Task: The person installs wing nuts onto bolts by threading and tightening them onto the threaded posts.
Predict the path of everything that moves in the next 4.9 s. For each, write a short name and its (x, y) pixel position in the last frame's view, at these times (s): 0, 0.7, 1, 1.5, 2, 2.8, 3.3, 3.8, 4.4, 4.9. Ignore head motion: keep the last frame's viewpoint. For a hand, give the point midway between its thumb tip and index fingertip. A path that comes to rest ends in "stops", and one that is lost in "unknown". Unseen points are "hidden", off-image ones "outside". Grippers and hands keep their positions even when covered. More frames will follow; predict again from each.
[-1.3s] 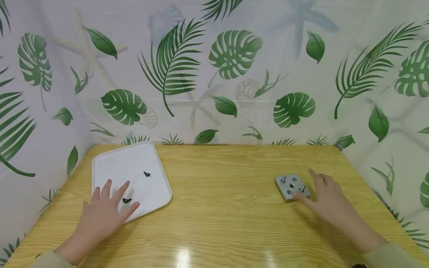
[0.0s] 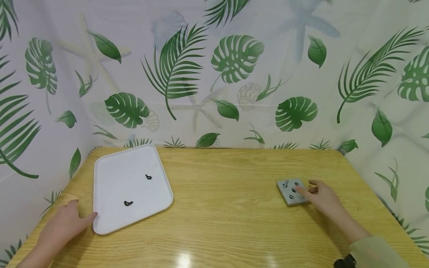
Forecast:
square metal plate with bolts: (294, 191) (293, 192) (293, 191) (290, 191) (277, 189) (260, 191) (249, 193) (242, 195) (232, 197) (229, 197)
left hand: (104, 205) (112, 207) (112, 207) (112, 208) (112, 205) stops
right hand: (303, 179) (303, 186) (304, 188) (303, 188) (291, 186) (275, 188) (264, 190) (258, 192) (248, 194) (246, 196)

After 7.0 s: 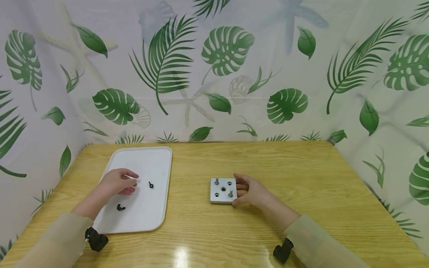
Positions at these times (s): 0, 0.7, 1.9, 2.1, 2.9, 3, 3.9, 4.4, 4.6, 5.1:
black wing nut: (151, 185) (151, 185) (152, 184) (151, 184) (152, 183) (153, 181) (172, 175) (190, 172) (197, 172) (212, 176)
left hand: (150, 176) (160, 179) (165, 182) (164, 182) (164, 178) (165, 178) (183, 171) (200, 167) (206, 167) (219, 170)

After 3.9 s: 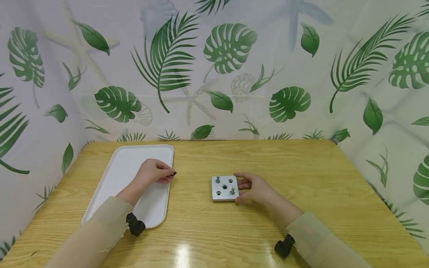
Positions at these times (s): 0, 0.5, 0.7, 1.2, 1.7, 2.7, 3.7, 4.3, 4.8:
black wing nut: (174, 173) (192, 171) (198, 171) (214, 174) stops
left hand: (185, 169) (202, 165) (208, 165) (221, 168) (224, 169) (227, 172) (226, 175) (226, 174) (228, 171)

